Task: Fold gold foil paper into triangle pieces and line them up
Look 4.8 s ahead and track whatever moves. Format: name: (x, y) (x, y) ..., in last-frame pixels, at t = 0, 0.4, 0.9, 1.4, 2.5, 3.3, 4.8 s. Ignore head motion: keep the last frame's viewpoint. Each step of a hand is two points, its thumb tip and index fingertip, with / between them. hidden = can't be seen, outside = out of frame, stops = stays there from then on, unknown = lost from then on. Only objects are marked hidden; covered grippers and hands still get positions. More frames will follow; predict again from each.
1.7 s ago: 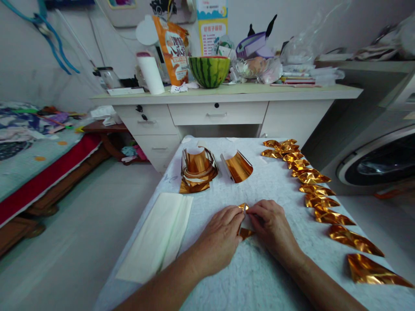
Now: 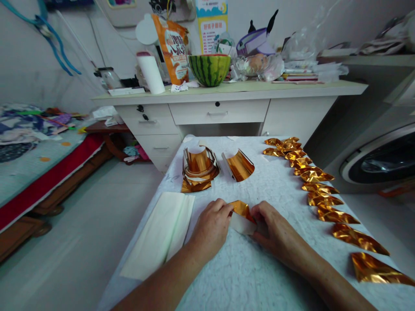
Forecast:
left hand: (228, 216)/(237, 212) (234, 221)/(240, 209) (242, 226)/(244, 230) (239, 223)/(241, 228) (237, 222)/(240, 226) (233, 223)/(234, 203) (222, 224)/(237, 216)
right hand: (257, 232)/(253, 224) (254, 228)/(249, 228) (254, 227)/(251, 223) (258, 221)/(249, 223) (250, 222)/(249, 220) (248, 223)/(246, 216) (254, 220)/(252, 225)

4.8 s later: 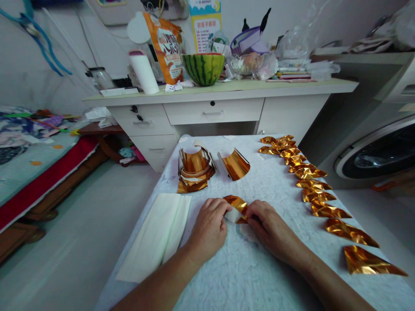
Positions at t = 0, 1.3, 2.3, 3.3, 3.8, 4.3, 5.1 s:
left hand: (219, 223)/(233, 214) (228, 223)/(234, 228) (234, 225)/(235, 229) (228, 216)/(225, 221) (225, 216)/(224, 220) (226, 217)/(235, 216) (231, 216)/(239, 212)
right hand: (250, 218)/(248, 223) (253, 222)/(246, 227) (253, 220)/(246, 225) (252, 209)/(254, 218) (250, 210)/(254, 216) (249, 210)/(252, 214) (239, 214)/(244, 216)

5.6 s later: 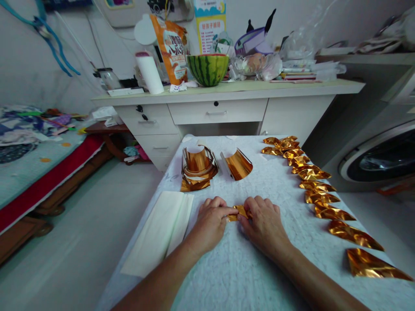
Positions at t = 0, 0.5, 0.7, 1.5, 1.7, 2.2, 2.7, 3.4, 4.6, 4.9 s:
left hand: (225, 218)/(240, 212) (224, 218)/(241, 213) (225, 218)/(240, 212) (237, 216)/(237, 214) (231, 217)/(233, 212) (223, 218)/(231, 214) (234, 227)/(236, 217) (232, 214)/(237, 212) (227, 212)/(236, 208) (226, 213)/(236, 208)
right hand: (242, 214)/(246, 212) (254, 212)/(250, 198) (258, 212)/(250, 198) (250, 211)/(248, 195) (250, 211)/(247, 195) (257, 213)/(248, 205) (252, 218)/(247, 209) (255, 216)/(246, 214) (253, 213)/(248, 217) (253, 214)/(247, 218)

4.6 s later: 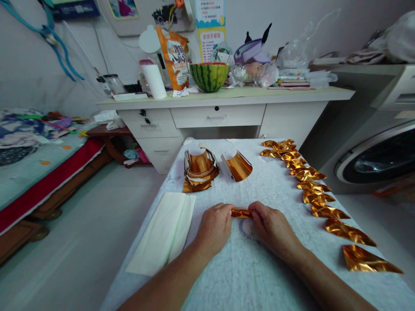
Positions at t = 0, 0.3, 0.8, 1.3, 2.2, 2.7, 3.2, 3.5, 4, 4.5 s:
folded gold foil piece: (241, 213) (240, 214) (242, 215) (242, 213) (242, 215) (242, 214) (242, 213) (243, 211) (243, 208) (250, 201)
left hand: (229, 212)/(237, 208) (228, 213)/(237, 208) (230, 214)/(239, 208) (229, 213)/(238, 207) (230, 213)/(239, 211) (230, 214)/(239, 211) (231, 213)/(239, 211) (230, 212)/(237, 206) (231, 215)/(237, 205) (235, 222)/(236, 201)
right hand: (254, 213)/(249, 217) (254, 213)/(248, 218) (252, 211)/(247, 215) (255, 211)/(252, 215) (252, 214)/(250, 218) (251, 215)/(248, 215) (253, 214)/(248, 214) (253, 215)/(251, 212) (255, 208)/(256, 209) (261, 198)/(266, 199)

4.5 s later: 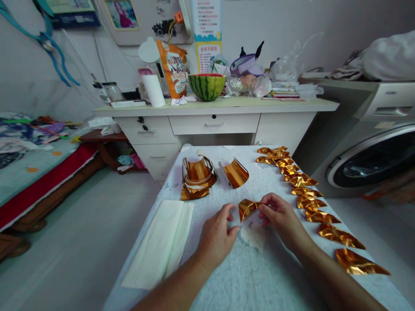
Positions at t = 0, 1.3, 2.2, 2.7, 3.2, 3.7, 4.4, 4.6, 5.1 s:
folded gold foil piece: (248, 208) (272, 163) (270, 167) stops
gold foil sheet with white back: (235, 174) (235, 174) (235, 174) (235, 172) (235, 173) (247, 172) (246, 206) (243, 209) (232, 208)
left hand: (233, 229)/(234, 208) (229, 228)/(235, 211) (230, 229)/(236, 215) (231, 230)/(239, 220) (231, 229)/(238, 221) (232, 230)/(239, 221) (232, 217)/(227, 204) (229, 216)/(230, 212) (222, 207)/(215, 194)
right hand: (258, 205)/(262, 205) (282, 164)/(279, 164) (260, 172)/(257, 174) (234, 189)/(233, 184) (241, 187)/(237, 188) (257, 184)/(257, 184) (263, 204)/(265, 205) (259, 208)/(257, 206) (248, 222)/(246, 220)

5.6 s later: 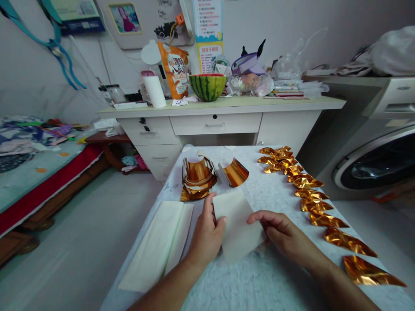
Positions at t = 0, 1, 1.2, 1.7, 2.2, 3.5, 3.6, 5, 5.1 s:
gold foil sheet with white back: (237, 225) (237, 230) (240, 231) (241, 226) (243, 228) (245, 232) (245, 231) stops
left hand: (224, 218)/(216, 194) (226, 226)/(228, 207) (231, 232)/(238, 228) (236, 226)/(235, 223) (231, 227)/(235, 225) (237, 238)/(238, 241) (241, 243)/(240, 240) (231, 251)/(238, 231) (231, 251)/(238, 231)
right hand: (258, 227)/(248, 224) (255, 244)/(256, 258) (255, 240)/(258, 254) (251, 219)/(251, 229) (255, 225)/(249, 217) (257, 226)/(255, 230) (258, 227)/(254, 229) (256, 225)/(252, 227) (256, 225)/(251, 227)

